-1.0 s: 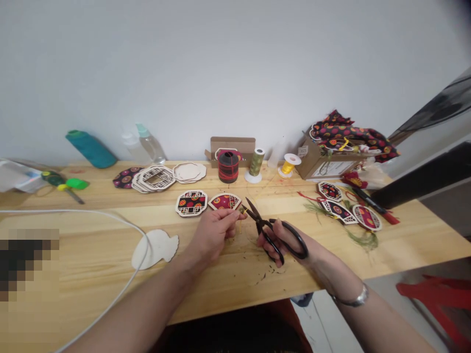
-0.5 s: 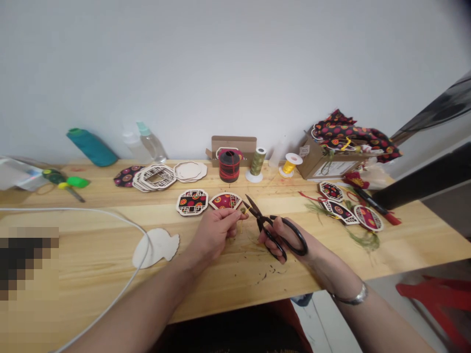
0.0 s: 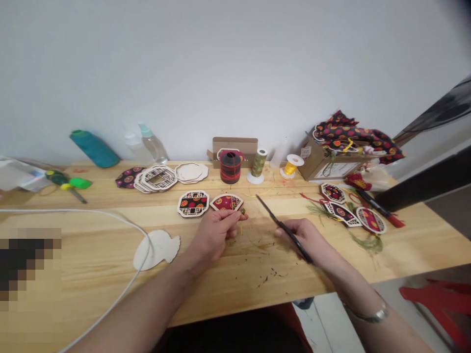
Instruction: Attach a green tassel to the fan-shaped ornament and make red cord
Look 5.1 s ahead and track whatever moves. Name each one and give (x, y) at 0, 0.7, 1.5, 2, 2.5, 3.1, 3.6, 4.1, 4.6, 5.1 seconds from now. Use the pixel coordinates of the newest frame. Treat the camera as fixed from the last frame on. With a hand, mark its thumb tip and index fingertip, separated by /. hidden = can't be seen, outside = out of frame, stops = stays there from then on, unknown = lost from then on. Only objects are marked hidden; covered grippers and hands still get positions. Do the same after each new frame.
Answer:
black scissors: (283, 228) (311, 216) stops
left hand: (245, 210)/(247, 218) (245, 211)/(247, 217) (244, 212)/(247, 217) (237, 203)/(239, 209) (242, 208)/(243, 212) (243, 209)/(245, 212) (244, 210)/(245, 212) (240, 206)/(241, 210) stops
right hand: (273, 228)/(281, 242) (244, 205)/(243, 201) (249, 201)/(250, 209) (238, 218)/(238, 224) (244, 207)/(244, 209) (242, 209)/(244, 206) (244, 209)/(244, 205) (248, 206)/(248, 208) (248, 206)/(250, 210) (245, 207)/(249, 213)

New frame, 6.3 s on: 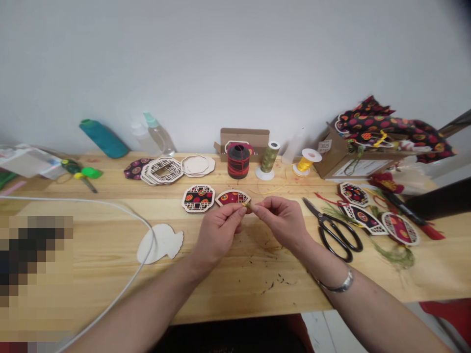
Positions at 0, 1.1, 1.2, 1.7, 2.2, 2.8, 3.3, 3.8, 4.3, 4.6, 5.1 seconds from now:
left hand: (249, 208)/(252, 211) (253, 212)/(257, 218) (254, 213)/(257, 219) (252, 211)/(252, 210) (254, 213)/(256, 212) (250, 213)/(255, 220) (246, 208)/(250, 217) (247, 210)/(254, 212) (247, 212)/(253, 209) (246, 210)/(252, 217) (246, 211)/(252, 219)

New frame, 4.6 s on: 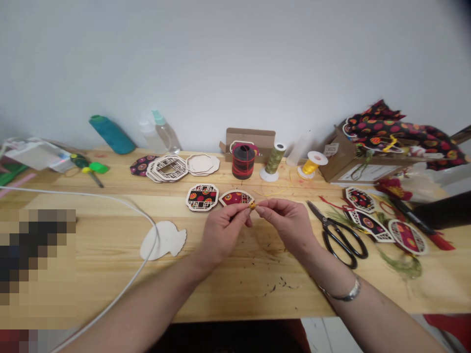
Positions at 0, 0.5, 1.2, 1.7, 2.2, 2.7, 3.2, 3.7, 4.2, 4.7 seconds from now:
left hand: (250, 210)/(256, 218) (251, 212)/(256, 220) (252, 211)/(256, 220) (252, 211)/(256, 221) (253, 211)/(257, 220) (251, 210)/(256, 215) (250, 211)/(257, 212) (247, 211)/(252, 210) (248, 213)/(253, 208) (250, 214)/(256, 211)

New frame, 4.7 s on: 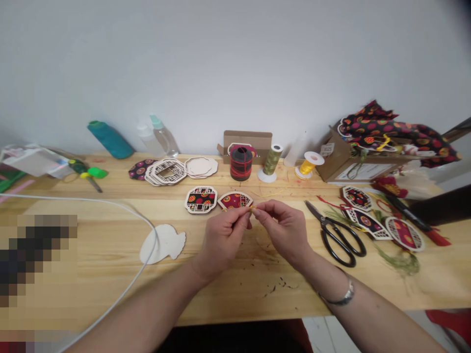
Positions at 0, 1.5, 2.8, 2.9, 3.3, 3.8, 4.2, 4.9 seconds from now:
small green tassel with yellow cord: (251, 209) (259, 219) (255, 209) (253, 208) (252, 206) (251, 207) (251, 206) (254, 211)
left hand: (248, 215)/(255, 212) (254, 223)/(263, 223) (252, 214)/(258, 222) (251, 212)/(256, 220) (251, 211)/(256, 218) (251, 210)/(255, 218) (251, 210)/(256, 217) (253, 215)/(259, 216)
right hand: (255, 211)/(253, 213) (261, 217)/(263, 224) (260, 207)/(258, 206) (259, 206)/(259, 205) (258, 209)/(254, 205) (258, 211)/(253, 207) (259, 211)/(252, 209) (261, 211)/(256, 214)

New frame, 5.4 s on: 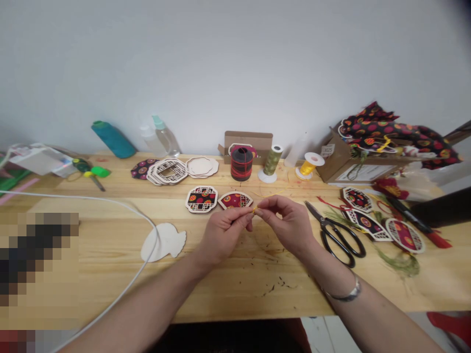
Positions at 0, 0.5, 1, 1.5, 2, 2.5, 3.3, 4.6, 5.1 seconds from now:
left hand: (253, 214)/(259, 217) (252, 215)/(259, 218) (250, 210)/(254, 216) (251, 210)/(255, 214) (250, 210)/(256, 213) (252, 212)/(256, 219) (251, 214)/(258, 215) (253, 215)/(258, 221) (256, 218)/(260, 227)
right hand: (257, 210)/(259, 209) (258, 209)/(259, 209) (260, 210)/(254, 208) (259, 210)/(252, 207) (259, 210)/(253, 209) (258, 212)/(254, 212) (260, 213)/(257, 220) (259, 204)/(256, 210) (259, 209)/(260, 215)

